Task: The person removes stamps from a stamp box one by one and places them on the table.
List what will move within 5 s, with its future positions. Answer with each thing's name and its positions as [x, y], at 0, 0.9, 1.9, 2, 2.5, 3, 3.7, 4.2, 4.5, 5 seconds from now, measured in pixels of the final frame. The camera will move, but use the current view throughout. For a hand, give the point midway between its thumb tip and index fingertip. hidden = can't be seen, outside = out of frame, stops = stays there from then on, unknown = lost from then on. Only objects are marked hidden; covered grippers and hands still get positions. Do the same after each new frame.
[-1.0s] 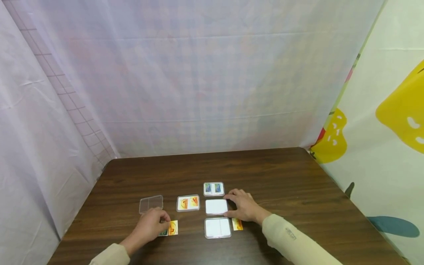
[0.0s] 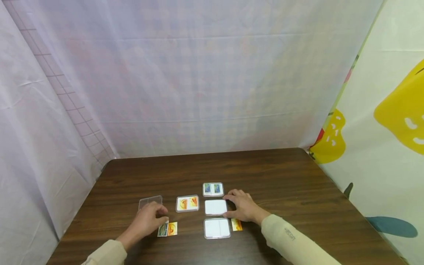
clear plastic lid: [150, 203] [150, 203] [151, 204] [151, 204] [151, 204] [153, 202] [162, 195] [172, 191] [178, 188] [193, 188]
left hand: [175, 215] [164, 204] [152, 203] [152, 203] [153, 203] [155, 202] [164, 196] [174, 192] [181, 189] [196, 188]

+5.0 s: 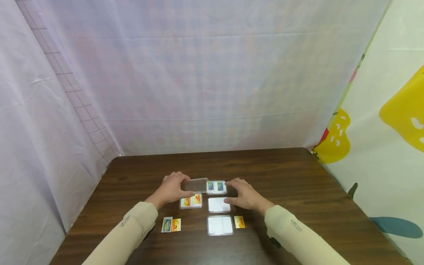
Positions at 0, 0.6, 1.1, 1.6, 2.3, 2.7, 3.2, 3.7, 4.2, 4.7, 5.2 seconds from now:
clear plastic lid: [197, 185] [212, 189] [217, 193] [218, 198] [219, 203] stops
left hand: [199, 186] [212, 190] [216, 193] [217, 195] [218, 200] [218, 202] [219, 203] [219, 203] [218, 203] [216, 199] [213, 195]
right hand: [231, 190] [228, 189] [229, 192] [230, 194] [231, 200] [231, 201] [232, 202] [231, 202] [231, 202] [231, 201] [231, 199]

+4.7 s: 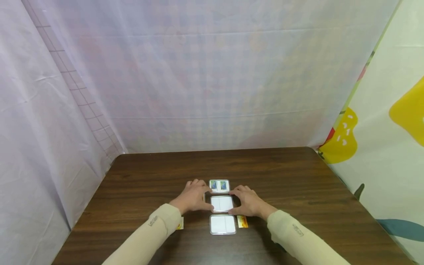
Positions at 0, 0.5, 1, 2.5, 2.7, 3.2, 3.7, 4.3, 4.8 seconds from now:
left hand: [219, 198] [216, 194] [215, 188] [221, 183] stops
right hand: [234, 200] [234, 198] [236, 191] [234, 183] stops

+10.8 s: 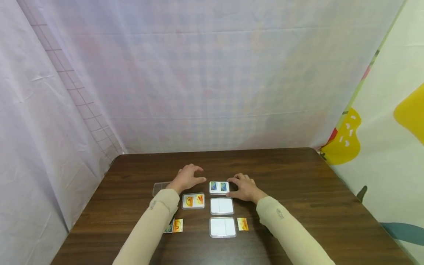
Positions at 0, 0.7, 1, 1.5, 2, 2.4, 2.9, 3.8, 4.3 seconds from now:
left hand: [210, 173] [216, 175] [217, 177] [218, 180] [219, 182] [219, 183] [219, 182] [218, 180] [217, 178]

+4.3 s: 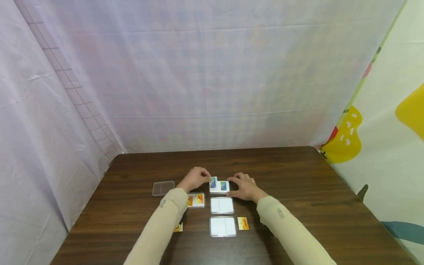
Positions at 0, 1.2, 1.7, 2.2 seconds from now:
blue and green stamp: [213, 183] [196, 181] [192, 183] [191, 183]
left hand: [217, 177] [199, 176] [195, 178] [195, 178]

